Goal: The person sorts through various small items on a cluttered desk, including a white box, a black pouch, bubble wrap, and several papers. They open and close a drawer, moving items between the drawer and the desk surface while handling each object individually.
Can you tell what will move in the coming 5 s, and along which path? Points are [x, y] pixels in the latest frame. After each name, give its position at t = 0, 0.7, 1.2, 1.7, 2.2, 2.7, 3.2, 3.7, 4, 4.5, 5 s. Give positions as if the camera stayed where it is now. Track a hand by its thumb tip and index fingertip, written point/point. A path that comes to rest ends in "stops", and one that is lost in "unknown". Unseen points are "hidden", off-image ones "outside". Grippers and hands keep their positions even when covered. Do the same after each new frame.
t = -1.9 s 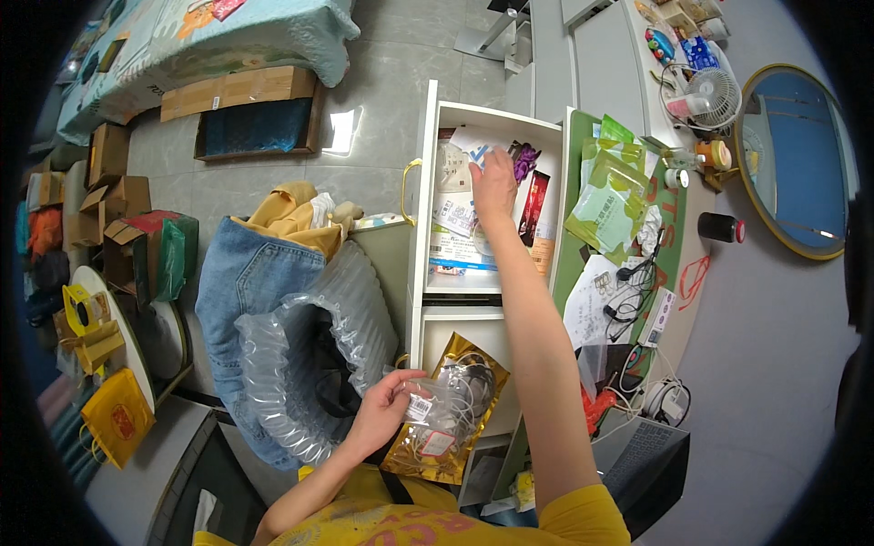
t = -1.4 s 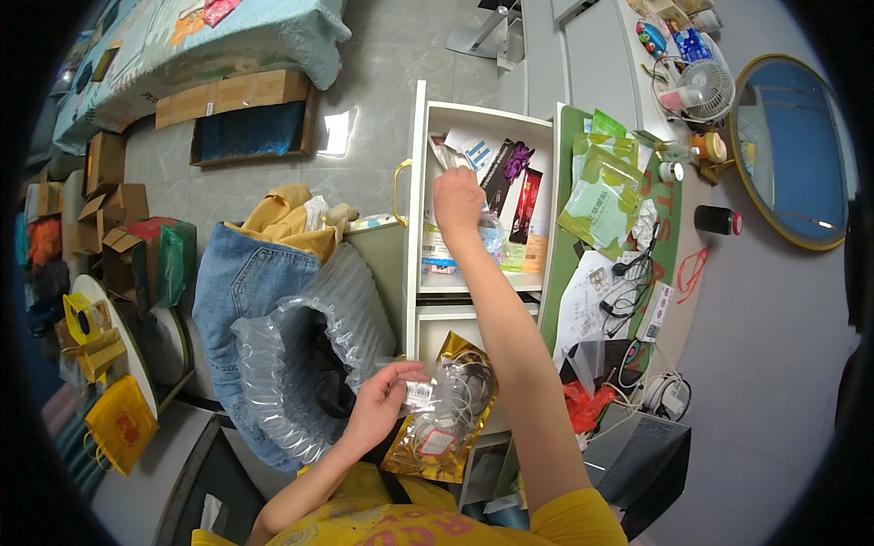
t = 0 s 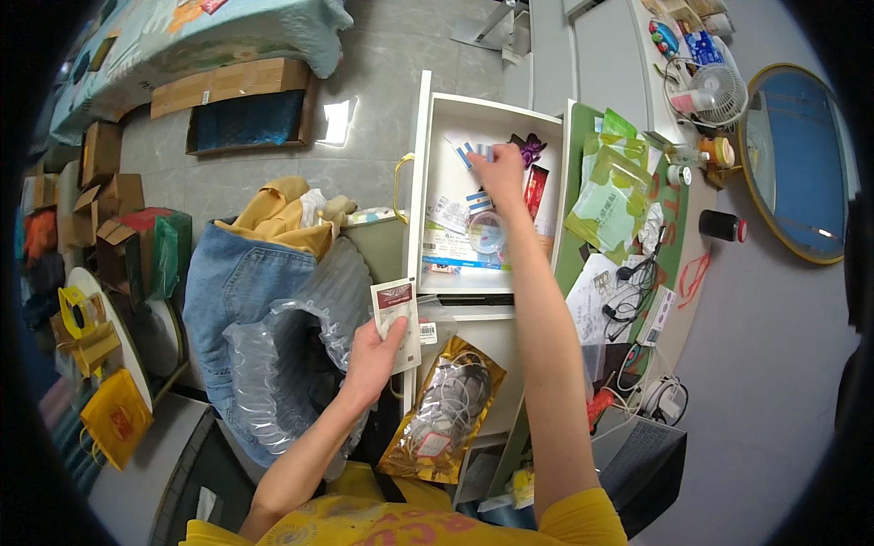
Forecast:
clear plastic bag with barcode label: [429, 332] [429, 333] [426, 330] [439, 324] [427, 410] [377, 413] [403, 422] [450, 420] [460, 440] [490, 457] [486, 440]
beige sachet with maroon label: [396, 319] [395, 323] [390, 319] [410, 321] [457, 413] [345, 431] [342, 421] [295, 368] hidden hidden hidden
blue and white sachet: [472, 154] [476, 200] [475, 211] [482, 302] [459, 443] [341, 445] [339, 430] hidden hidden hidden hidden
blue and white sachet: [479, 202] [475, 215] [485, 249] [499, 296] [448, 358] [395, 416] [443, 426] [491, 419] [495, 444] [508, 461] [517, 446]
left hand: [402, 320]/[415, 316] [402, 324]/[416, 322] [398, 319]/[412, 317] [420, 326]/[423, 310] [457, 425]/[462, 408] [338, 426]/[354, 404] [336, 411]/[349, 394] [302, 386]/[297, 364] [301, 326]/[297, 310] [328, 319]/[323, 314] [326, 324]/[326, 319]
right hand: [469, 158]/[488, 162] [484, 206]/[486, 191] [483, 213]/[489, 200] [476, 297]/[472, 288] [456, 437]/[472, 419] [381, 433]/[370, 423] [424, 438]/[414, 424] [478, 432]/[476, 412] [485, 455]/[484, 436] [500, 467]/[498, 453] [507, 453]/[505, 439]

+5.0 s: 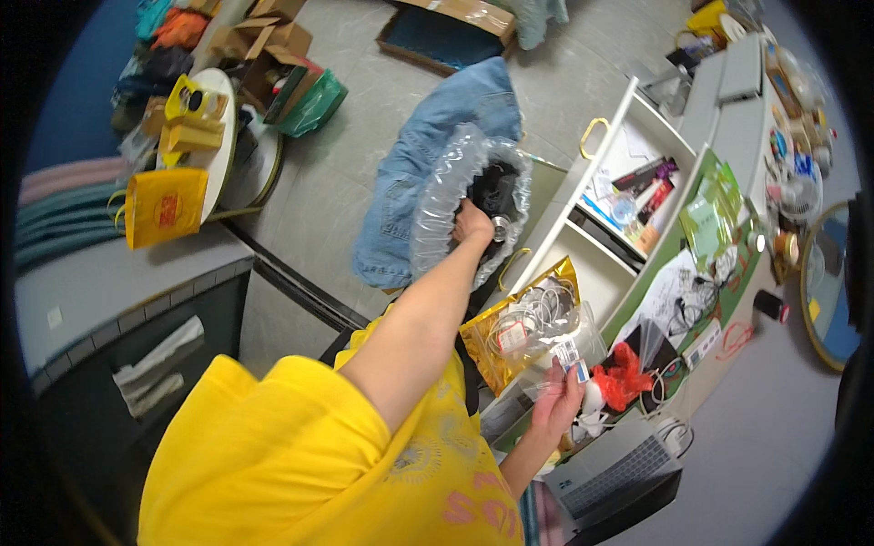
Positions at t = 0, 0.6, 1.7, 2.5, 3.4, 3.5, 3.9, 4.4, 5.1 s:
clear plastic bag with barcode label: [563, 349] [568, 353] [542, 313] hidden hidden hidden hidden hidden hidden
blue and white sachet: [580, 371] [584, 372] [556, 343] hidden hidden hidden hidden hidden hidden
small clear plastic cup: [623, 209] [623, 209] [623, 209] [623, 209] [614, 198] [624, 187] [720, 283] [740, 286] [741, 276]
left hand: [469, 204]/[465, 205] [477, 191]/[480, 193] [470, 203]/[463, 197] [444, 199]/[438, 193] [461, 214]/[449, 198] [462, 217]/[452, 197] [457, 217]/[451, 197] [460, 217]/[454, 199] [483, 239]/[488, 211]
right hand: [576, 368]/[577, 358] [577, 367]/[580, 356] [550, 340]/[552, 325] [455, 194]/[462, 190] [608, 203]/[606, 205] [615, 196]/[613, 197] [708, 286]/[706, 288] [739, 291]/[735, 292] [663, 279]/[675, 273]

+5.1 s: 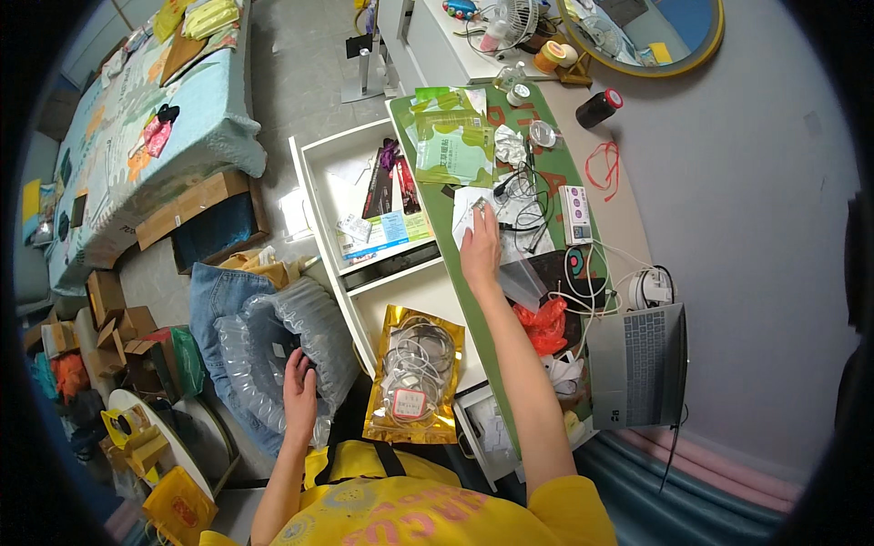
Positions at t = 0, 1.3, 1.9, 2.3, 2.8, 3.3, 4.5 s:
red stick packet: [407, 186] [397, 186] [414, 289] [442, 311] [444, 297] hidden [381, 250]
blue, green and orange leaflet: [385, 233] [385, 233] [385, 233] [385, 233] [378, 194] [334, 186] [353, 194]
long black leaflet: [378, 184] [378, 184] [378, 184] [378, 184] [378, 184] [378, 184] [401, 200]
small printed receipt: [355, 228] [355, 228] hidden hidden hidden [329, 215] [342, 218]
folded white printed label: hidden hidden [413, 195] [413, 195] [406, 180] [399, 166] hidden
left hand: [309, 371]/[296, 349] [291, 343]/[299, 331] [352, 241]/[355, 214] [362, 249]/[364, 209] [347, 216]/[348, 206] [336, 227]/[323, 207] [353, 204]/[348, 219]
right hand: [472, 230]/[478, 213] [402, 207]/[407, 205] [415, 310]/[421, 309] [440, 329]/[452, 328] [447, 321]/[464, 311] [394, 183]/[413, 164] [397, 188]/[404, 187]

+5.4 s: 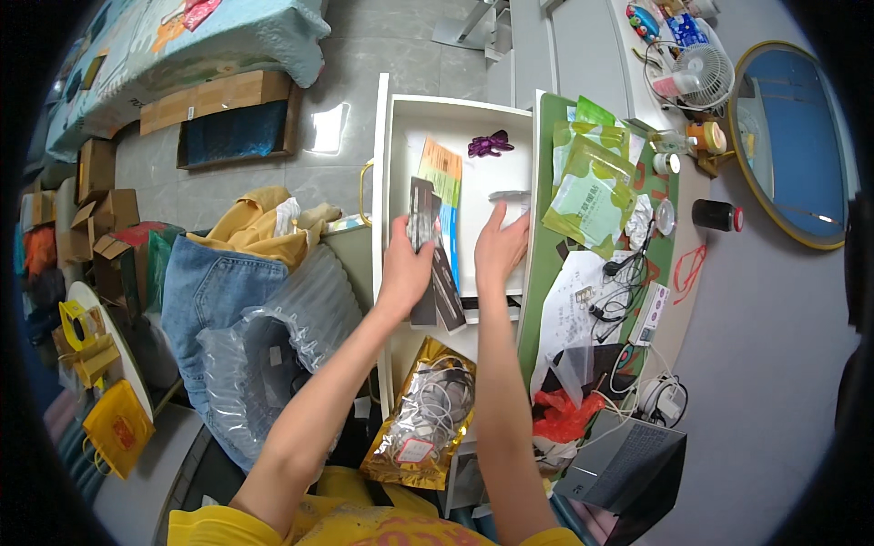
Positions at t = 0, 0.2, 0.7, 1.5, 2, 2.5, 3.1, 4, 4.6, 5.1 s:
blue, green and orange leaflet: [442, 198] [436, 241] [392, 216] [344, 214] [336, 244] [333, 254] [383, 321] [269, 451] [380, 463] [419, 488]
long black leaflet: [432, 253] [423, 290] [375, 281] [341, 291] [330, 313] [327, 319] [337, 369] [239, 437] [297, 438] [320, 459]
folded white printed label: [509, 202] [527, 184] [398, 286] [365, 298] hidden hidden hidden hidden hidden hidden
white paper slip: [442, 153] [442, 153] [442, 153] [429, 262] [358, 314] [356, 316] [365, 374] [264, 436] [320, 429] [335, 464]
thin twist tie: hidden [450, 180] [450, 180] [450, 180] [450, 180] [468, 221] [566, 326] [421, 489] hidden hidden
left hand: [428, 241]/[409, 217] [416, 288]/[398, 255] [385, 272]/[365, 253] [352, 291]/[324, 251] [340, 304]/[319, 276] [337, 305]/[315, 278] [346, 356]/[326, 318] [247, 436]/[227, 405] [308, 431]/[288, 399] [338, 465]/[327, 436]
right hand: [492, 204]/[514, 207] [522, 182]/[528, 187] [404, 320]/[390, 301] [436, 247]/[426, 258] [448, 236]/[456, 221] [465, 225]/[464, 225] [563, 317]/[555, 319] [410, 482]/[412, 480] [388, 484]/[390, 483] [406, 468]/[407, 465]

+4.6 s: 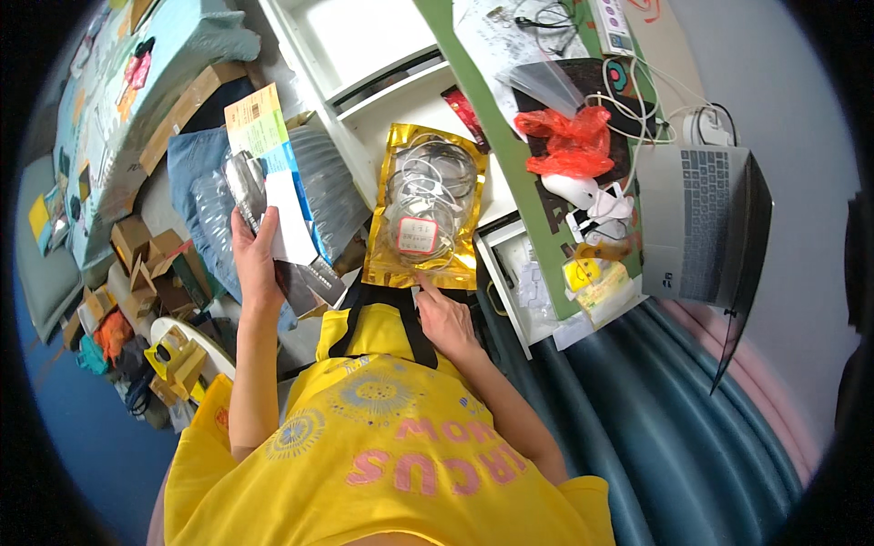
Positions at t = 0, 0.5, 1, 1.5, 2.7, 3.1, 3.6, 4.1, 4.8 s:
blue, green and orange leaflet: [272, 153] [319, 192] [367, 217] hidden hidden hidden hidden hidden hidden
long black leaflet: [269, 232] [302, 255] [390, 319] [428, 293] [423, 301] [420, 320] [410, 290] [404, 277] [424, 271]
white paper slip: [289, 218] [321, 262] [399, 301] [425, 267] [418, 269] [408, 284] [387, 247] [402, 237] [423, 229]
purple cord bundle: outside outside outside outside outside outside [364, 56] [369, 189] [414, 161]
gold zip bag of cables: [429, 207] [427, 206] [438, 192] [428, 176] [424, 179] [425, 187] [414, 165] [413, 154] [434, 146]
left hand: [267, 210]/[254, 197] [314, 252]/[299, 225] [387, 277]/[383, 268] [407, 232]/[399, 243] [407, 227]/[392, 253] [420, 256]/[412, 270] [398, 208]/[388, 230] [387, 191]/[380, 208] [409, 173]/[403, 194]
right hand: [422, 305]/[425, 304] [438, 280]/[438, 278] [463, 254]/[463, 242] [446, 252]/[441, 244] [424, 95]/[413, 81] [378, 2]/outside [403, 75]/[404, 67] [412, 216]/[407, 193] [437, 177]/[444, 165]

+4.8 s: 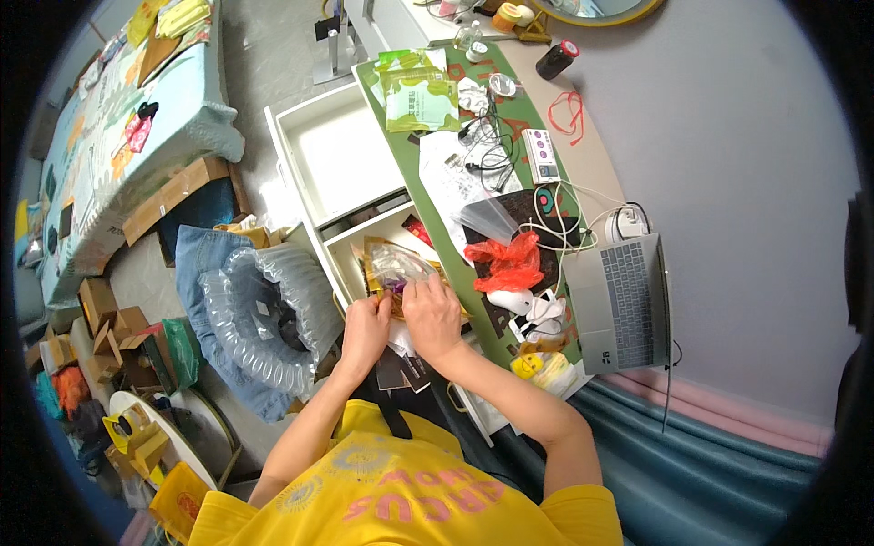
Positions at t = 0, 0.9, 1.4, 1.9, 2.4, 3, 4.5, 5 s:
blue, green and orange leaflet: hidden hidden [291, 263] [364, 297] [354, 287] [235, 278] [276, 272] [275, 294]
long black leaflet: [400, 370] [369, 366] [277, 343] [337, 355] [334, 350] [247, 357] [281, 341] [276, 359]
white paper slip: [400, 337] [369, 337] [296, 345] [353, 355] [348, 340] [260, 348] [292, 337] [292, 359]
gold zip bag of cables: [403, 273] [388, 278] [381, 299] [386, 306] stops
yellow smiley face case: [527, 366] [527, 366] [527, 366] [527, 366] [519, 364] [440, 354] [446, 192] [449, 197]
left hand: [388, 295]/[382, 311] [361, 294]/[347, 315] [286, 325]/[287, 322] [349, 333]/[351, 328] [344, 325]/[342, 306] [242, 333]/[225, 310] [279, 320]/[261, 295] [278, 348]/[250, 318]
right hand: [409, 298]/[415, 289] [404, 350]/[404, 343] [393, 361]/[393, 361] [526, 377]/[534, 374] [511, 366]/[524, 369] [440, 362]/[438, 350] [410, 202]/[419, 183] [418, 111]/[391, 58]

